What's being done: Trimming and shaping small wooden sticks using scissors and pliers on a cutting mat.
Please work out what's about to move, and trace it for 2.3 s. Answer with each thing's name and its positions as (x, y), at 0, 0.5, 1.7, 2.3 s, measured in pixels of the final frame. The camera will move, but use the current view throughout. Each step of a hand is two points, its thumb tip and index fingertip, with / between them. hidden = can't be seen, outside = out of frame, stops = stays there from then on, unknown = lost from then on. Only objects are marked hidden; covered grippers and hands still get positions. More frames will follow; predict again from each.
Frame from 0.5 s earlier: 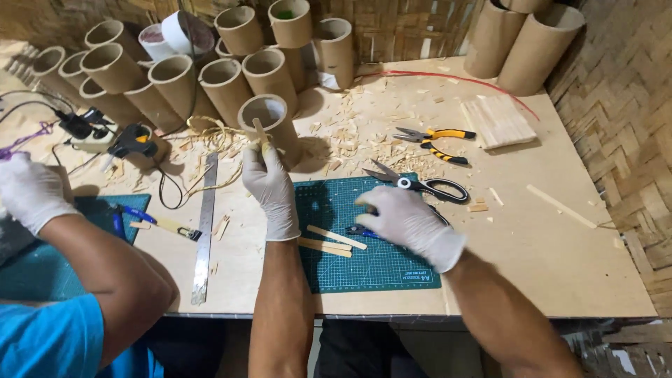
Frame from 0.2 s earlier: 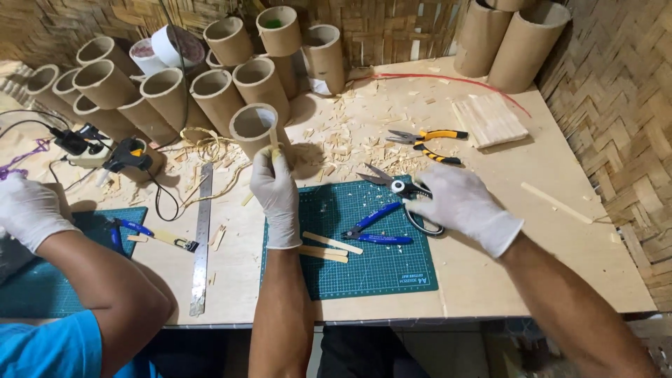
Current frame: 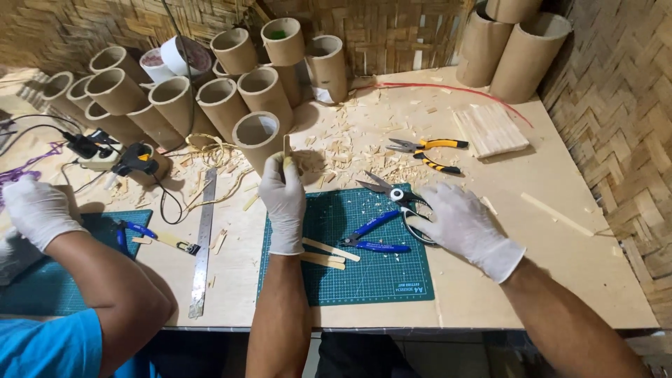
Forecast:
black and white handled scissors: (400, 197) (400, 202) (395, 213) (395, 213)
brown cardboard tube: (260, 142) (275, 139) (242, 37) (96, 107)
small flat wooden stick: (287, 148) (264, 142) (186, 116) (60, 180)
left hand: (287, 159)/(294, 155) (277, 154)/(259, 129) (217, 75)/(195, 69) (76, 133)/(74, 141)
right hand: (404, 220)/(417, 192) (419, 228)/(416, 195) (453, 188)/(451, 172) (535, 213)/(551, 199)

